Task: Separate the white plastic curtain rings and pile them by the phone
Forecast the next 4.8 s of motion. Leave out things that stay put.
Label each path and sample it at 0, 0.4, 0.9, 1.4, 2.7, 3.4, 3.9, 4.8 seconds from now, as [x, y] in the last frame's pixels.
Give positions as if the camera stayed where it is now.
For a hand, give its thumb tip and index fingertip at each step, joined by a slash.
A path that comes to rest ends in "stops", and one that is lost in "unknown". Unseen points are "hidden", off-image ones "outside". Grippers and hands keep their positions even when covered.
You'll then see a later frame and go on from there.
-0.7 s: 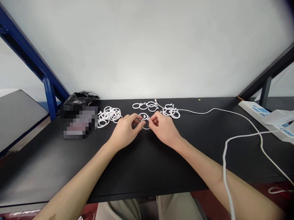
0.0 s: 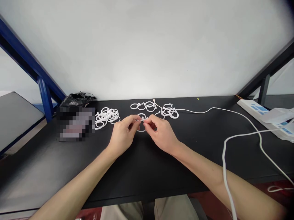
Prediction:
white plastic curtain ring: [142, 126] [120, 111] hidden hidden hidden hidden hidden hidden
white plastic curtain ring: [141, 117] [141, 118] [138, 123] [137, 120] [128, 113] hidden hidden hidden
white plastic curtain ring: hidden hidden hidden hidden [158, 117] [141, 117] [139, 117] [142, 121]
left hand: [139, 122]/[141, 122] [117, 108]/[117, 109] [134, 118]/[135, 116] [133, 117]/[134, 117] [125, 110]/[125, 109] [134, 114]/[135, 116] [137, 115]/[136, 114] [138, 119]/[140, 118]
right hand: [146, 124]/[145, 128] [145, 121]/[141, 117] [145, 124]/[140, 126] [141, 121]/[144, 120] [151, 115]/[149, 113] [144, 123]/[142, 123] [145, 120]/[144, 113] [145, 120]/[144, 121]

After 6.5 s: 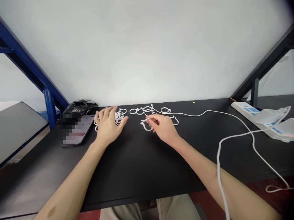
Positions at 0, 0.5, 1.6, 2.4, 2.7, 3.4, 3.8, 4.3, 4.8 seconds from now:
white plastic curtain ring: [147, 125] [140, 125] [103, 117] hidden hidden hidden hidden hidden hidden
white plastic curtain ring: hidden [159, 118] [159, 118] [136, 120] [138, 122] [134, 121] [104, 117] hidden hidden
white plastic curtain ring: hidden [165, 119] [165, 119] [165, 119] [165, 119] [165, 119] [164, 120] [146, 124] [143, 125]
left hand: [125, 117]/[118, 108] [137, 124]/[136, 124] [105, 114]/[105, 114] [133, 121]/[132, 120] [136, 121]/[134, 120] [131, 119]/[131, 120] [107, 115]/[106, 118] [111, 115]/[107, 113] [138, 123]/[137, 123]
right hand: [147, 119]/[145, 121] [142, 123]/[144, 124] [161, 121]/[161, 120] [140, 125]/[140, 121] [142, 123]/[143, 121] [141, 124]/[137, 118] [163, 122]/[163, 122] [143, 128]/[146, 120] [137, 129]/[143, 123]

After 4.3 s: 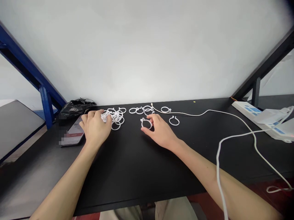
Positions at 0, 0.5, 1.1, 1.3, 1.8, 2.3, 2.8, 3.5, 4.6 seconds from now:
white plastic curtain ring: [147, 124] [143, 125] [139, 126] [139, 128] [138, 129] [138, 126] [132, 121] hidden hidden
white plastic curtain ring: [174, 121] [174, 121] [174, 121] [174, 121] [174, 121] [174, 121] [174, 121] [145, 123] [139, 124]
left hand: [110, 114]/[106, 112] [138, 123]/[137, 123] [138, 121]/[137, 123] [138, 124]/[138, 126] [138, 124]/[137, 128] [137, 122]/[136, 126] [129, 118]/[129, 119] [131, 121]/[130, 119] [138, 123]/[137, 121]
right hand: [144, 128]/[147, 120] [137, 129]/[144, 122] [143, 123]/[141, 125] [143, 125]/[140, 126] [142, 125]/[139, 125] [143, 123]/[142, 126] [145, 120]/[144, 118] [147, 127]/[145, 129] [143, 123]/[144, 122]

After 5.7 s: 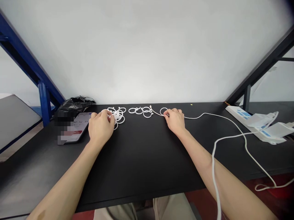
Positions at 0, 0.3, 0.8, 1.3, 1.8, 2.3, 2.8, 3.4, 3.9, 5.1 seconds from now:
white plastic curtain ring: [164, 111] [147, 115] [138, 129] [134, 124] [140, 126] [139, 125] [138, 124] [139, 127] [124, 121] hidden
white plastic curtain ring: [147, 114] [147, 114] [147, 114] [147, 114] [147, 114] [147, 114] [147, 114] [147, 114] [147, 114] [139, 122]
left hand: [113, 116]/[112, 117] [119, 116]/[118, 114] [138, 126]/[139, 124] [131, 121]/[132, 121] [137, 125]/[136, 127] [138, 124]/[139, 123] [135, 122]/[136, 120] [137, 125]/[140, 124] [124, 117]/[126, 116] [137, 121]/[135, 120]
right hand: [166, 114]/[164, 115] [152, 118]/[149, 116] [145, 125]/[142, 126] [143, 122]/[143, 120] [142, 125]/[143, 128] [143, 122]/[143, 125] [140, 123]/[142, 122] [142, 125]/[141, 128] [148, 120]/[144, 114] [142, 120]/[142, 120]

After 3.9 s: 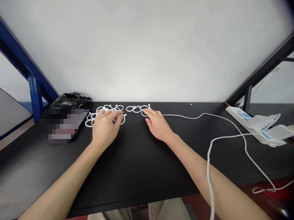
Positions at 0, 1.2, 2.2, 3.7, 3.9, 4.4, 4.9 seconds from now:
white plastic curtain ring: [145, 112] [137, 121] [136, 123] [107, 114] hidden hidden hidden
white plastic curtain ring: [145, 108] [145, 108] [145, 108] [147, 115] [142, 121] [135, 119] [135, 125]
left hand: [121, 115]/[123, 114] [134, 120]/[133, 118] [134, 120]/[134, 120] [111, 114]/[110, 110] [117, 114]/[116, 111] [133, 119]/[132, 115] [133, 121]/[133, 121]
right hand: [147, 119]/[142, 113] [139, 119]/[139, 118] [140, 121]/[139, 121] [147, 117]/[145, 116] [146, 124]/[145, 124] [140, 121]/[140, 118] [140, 123]/[137, 123]

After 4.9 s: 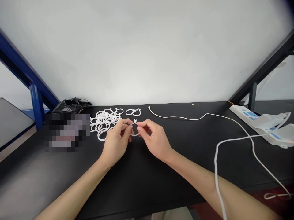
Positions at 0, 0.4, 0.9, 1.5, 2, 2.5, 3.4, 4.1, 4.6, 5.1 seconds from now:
white plastic curtain ring: [135, 129] [135, 126] [104, 116] hidden hidden hidden hidden hidden hidden hidden
white plastic curtain ring: [130, 112] [130, 112] [130, 112] [131, 125] [129, 126] [135, 126] [123, 122] hidden hidden hidden
white plastic curtain ring: [136, 113] [136, 113] [136, 113] [138, 128] [142, 128] [142, 128] [142, 128] [137, 124] [135, 127] [134, 131]
left hand: [132, 126]/[133, 125] [132, 123]/[133, 122] [109, 116]/[107, 118] [132, 128]/[133, 126] [130, 128]/[129, 131] [132, 123]/[132, 122] [120, 117]/[121, 118] [128, 122]/[127, 118] [132, 125]/[131, 123] [129, 127]/[129, 130]
right hand: [139, 127]/[136, 127] [141, 124]/[137, 122] [138, 120]/[138, 115] [142, 131]/[143, 133] [146, 129]/[144, 127] [142, 126]/[140, 124] [142, 127]/[138, 123] [141, 128]/[140, 130] [141, 127]/[139, 124] [140, 130]/[136, 130]

